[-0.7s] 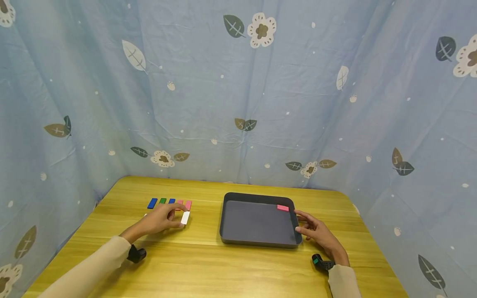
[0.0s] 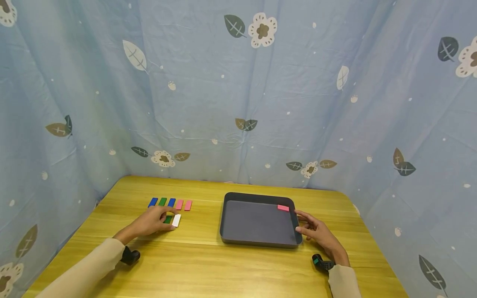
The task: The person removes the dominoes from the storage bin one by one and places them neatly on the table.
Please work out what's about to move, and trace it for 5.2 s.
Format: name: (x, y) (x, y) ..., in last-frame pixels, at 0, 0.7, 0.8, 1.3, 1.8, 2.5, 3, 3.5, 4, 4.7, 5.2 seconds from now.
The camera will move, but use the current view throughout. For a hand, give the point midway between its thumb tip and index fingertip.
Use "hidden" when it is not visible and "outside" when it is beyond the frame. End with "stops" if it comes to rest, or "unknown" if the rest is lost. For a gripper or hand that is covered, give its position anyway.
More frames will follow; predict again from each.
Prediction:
left hand: (174, 222) (181, 214) (187, 210) (225, 199) (252, 197) (276, 203) (279, 210) (282, 211) (279, 215) (283, 214) (280, 211)

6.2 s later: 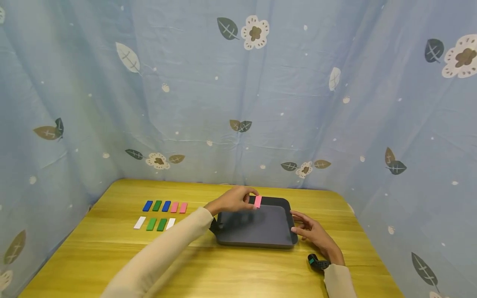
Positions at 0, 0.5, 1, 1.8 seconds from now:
pink domino: (258, 201) (241, 202) (222, 205) hidden
left hand: (256, 203) (239, 204) (220, 206) unknown

